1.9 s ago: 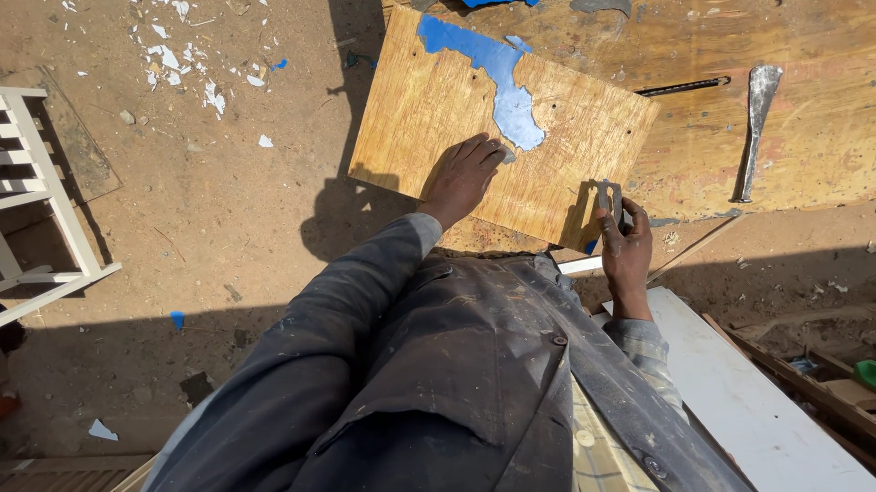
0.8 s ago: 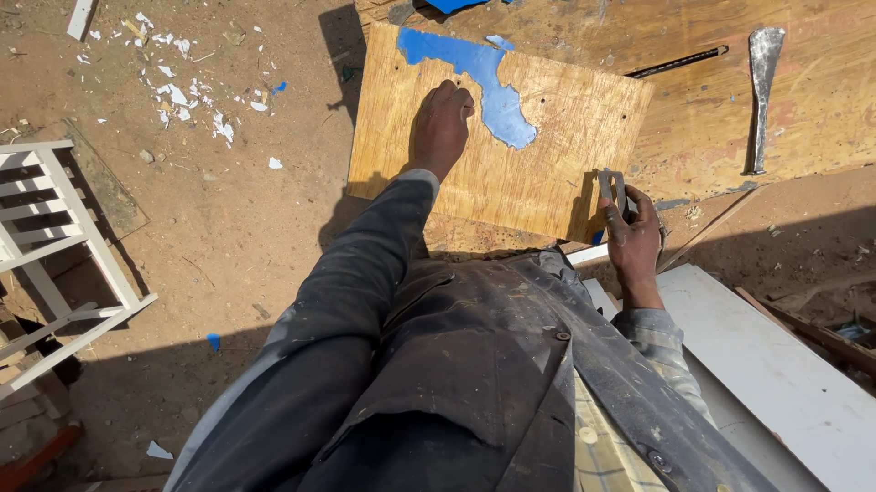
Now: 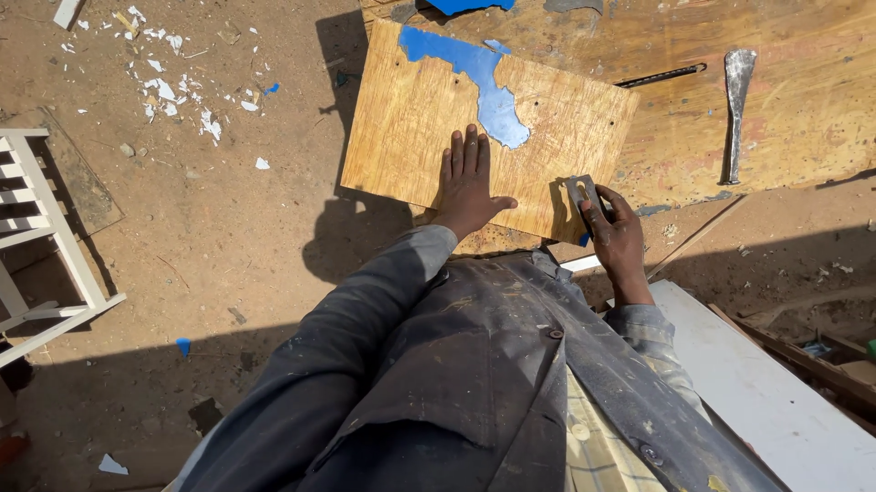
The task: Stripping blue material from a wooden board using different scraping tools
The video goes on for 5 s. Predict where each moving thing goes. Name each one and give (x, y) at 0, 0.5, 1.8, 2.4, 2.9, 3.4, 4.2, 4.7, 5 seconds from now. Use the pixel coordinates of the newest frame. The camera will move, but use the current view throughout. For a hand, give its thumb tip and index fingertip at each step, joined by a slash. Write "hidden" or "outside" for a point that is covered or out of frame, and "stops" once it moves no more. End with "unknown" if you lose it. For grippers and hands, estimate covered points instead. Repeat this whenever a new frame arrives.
slotted metal scraper blade: (584, 197) (613, 167) (560, 130) (557, 141) (550, 138) (548, 137) (548, 136) (562, 133) (551, 135)
left hand: (518, 201)/(485, 137) (516, 220)/(488, 146) (570, 209)/(503, 147) (565, 209)/(497, 161) (564, 213)/(494, 162) (563, 219)/(495, 162) stops
right hand: (587, 197)/(597, 186) (621, 178)/(632, 183) (556, 147)/(565, 112) (555, 157)/(561, 121) (545, 148)/(554, 124) (541, 157)/(555, 118) (543, 154)/(556, 118) (556, 147)/(567, 116) (546, 152)/(558, 118)

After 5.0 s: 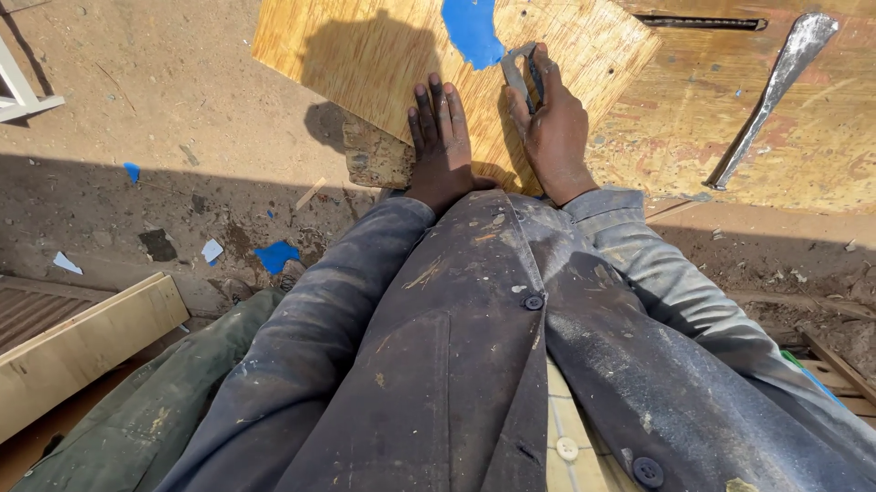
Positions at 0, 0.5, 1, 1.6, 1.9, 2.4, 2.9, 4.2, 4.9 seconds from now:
slotted metal scraper blade: (523, 72) (530, 72) (530, 64) (501, 41) (512, 115) (495, 113) (494, 104) (482, 100) (486, 92)
left hand: (510, 180)/(450, 86) (509, 179)/(447, 86) (510, 179)/(452, 87) (519, 179)/(455, 89) (487, 162)/(458, 93) (504, 175)/(459, 97) (508, 162)/(491, 102) (487, 151)/(468, 93) (453, 158)/(419, 57)
right hand: (509, 94)/(539, 51) (517, 93)/(543, 48) (519, 73)/(533, 52) (491, 48)/(508, 33) (500, 132)/(522, 82) (483, 137)/(504, 90) (481, 128)/(496, 85) (466, 118)/(494, 86) (466, 99)/(501, 82)

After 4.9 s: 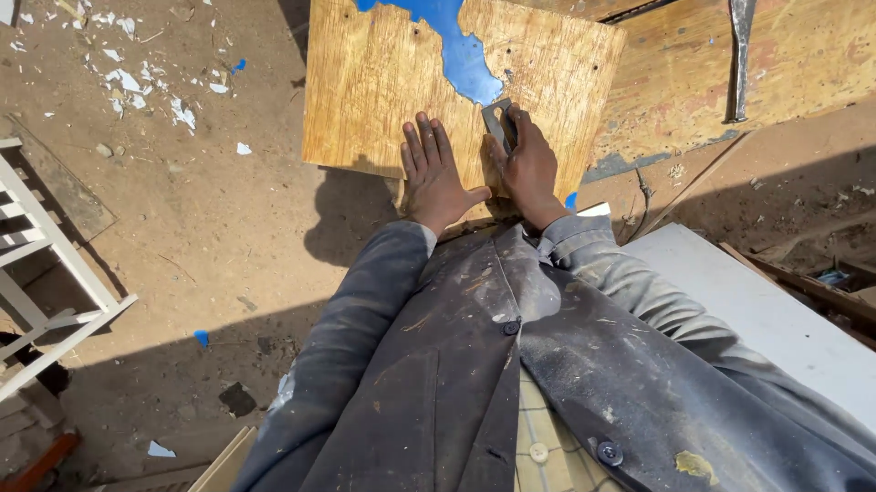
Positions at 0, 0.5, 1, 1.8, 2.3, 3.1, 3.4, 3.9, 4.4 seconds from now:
left hand: (492, 190)/(438, 121) (471, 193)/(436, 124) (472, 191)/(440, 127) (484, 194)/(440, 129) stops
right hand: (487, 135)/(510, 111) (475, 130)/(501, 119) (475, 130)/(500, 120) (487, 134)/(507, 112) (489, 129)/(508, 103) (492, 122)/(507, 96) (485, 120)/(506, 94) (487, 108)/(502, 106) (493, 126)/(514, 104)

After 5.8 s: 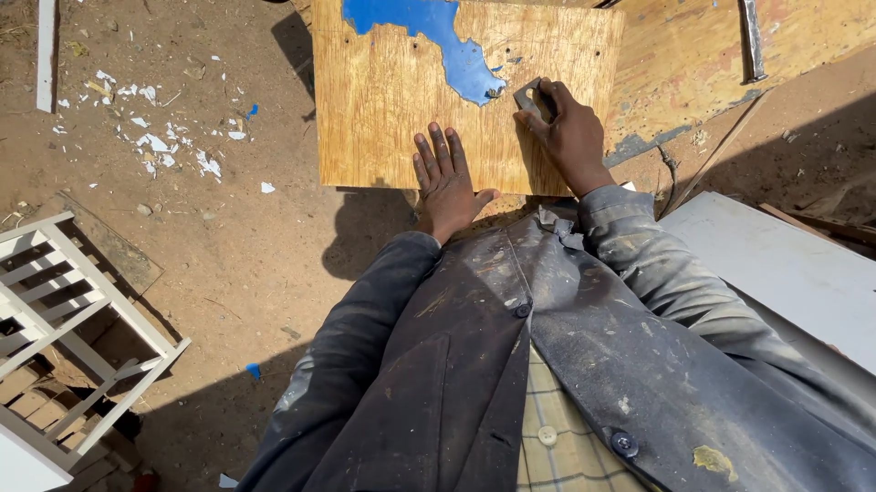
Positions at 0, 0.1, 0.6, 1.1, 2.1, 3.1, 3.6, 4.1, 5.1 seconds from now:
slotted metal scraper blade: (535, 101) (528, 98) (526, 92) (511, 42) (525, 99) (508, 72) (520, 90) (529, 95) (492, 104)
right hand: (520, 112)/(541, 88) (515, 109)/(536, 83) (513, 97)/(530, 83) (498, 36)/(514, 10) (511, 107)/(534, 83) (495, 81)/(518, 57) (506, 94)/(526, 79) (516, 103)/(537, 75) (481, 111)/(500, 93)

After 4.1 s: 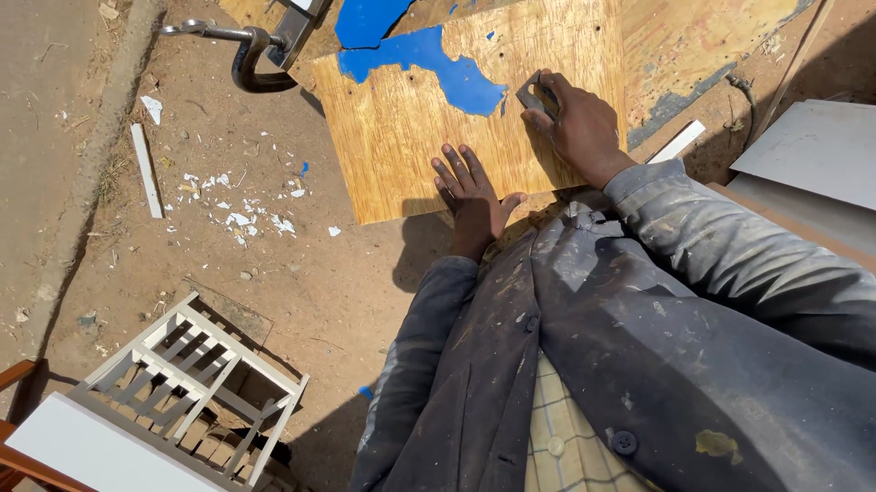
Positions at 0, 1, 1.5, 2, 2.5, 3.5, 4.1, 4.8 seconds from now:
slotted metal scraper blade: (538, 97) (504, 118) (509, 129) (497, 116) (475, 40) (514, 113) (507, 117) (483, 73)
right hand: (527, 110)/(542, 74) (494, 129)/(510, 104) (502, 143)/(513, 106) (487, 123)/(499, 106) (465, 52)/(474, 19) (505, 130)/(519, 93) (492, 128)/(512, 108) (475, 88)/(484, 54)

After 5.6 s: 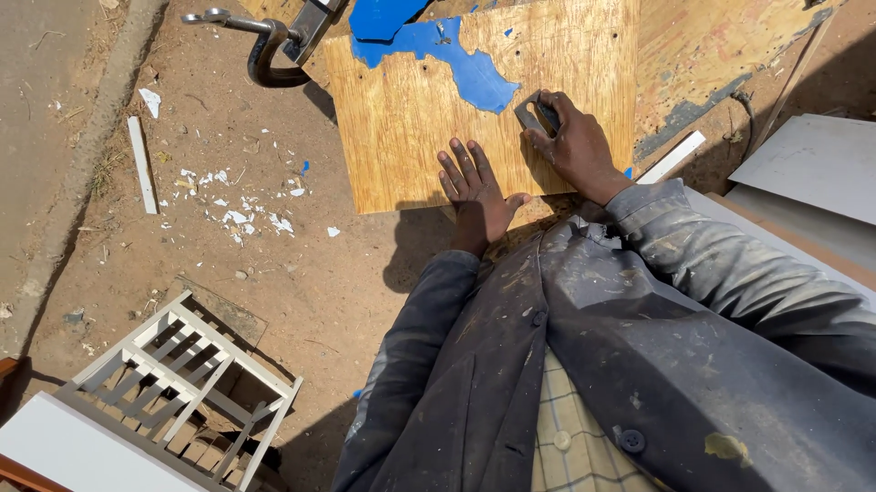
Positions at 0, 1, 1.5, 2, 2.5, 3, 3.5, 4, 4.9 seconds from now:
slotted metal scraper blade: (537, 115) (538, 117) (537, 123) (523, 104) (525, 101) (526, 96) (536, 103) (555, 110) (544, 110)
right hand: (529, 132)/(540, 101) (529, 131)/(543, 98) (527, 137)/(542, 107) (513, 117)/(528, 83) (515, 113)/(528, 85) (516, 109)/(528, 72) (527, 118)/(536, 81) (552, 129)/(553, 88) (540, 128)/(543, 88)

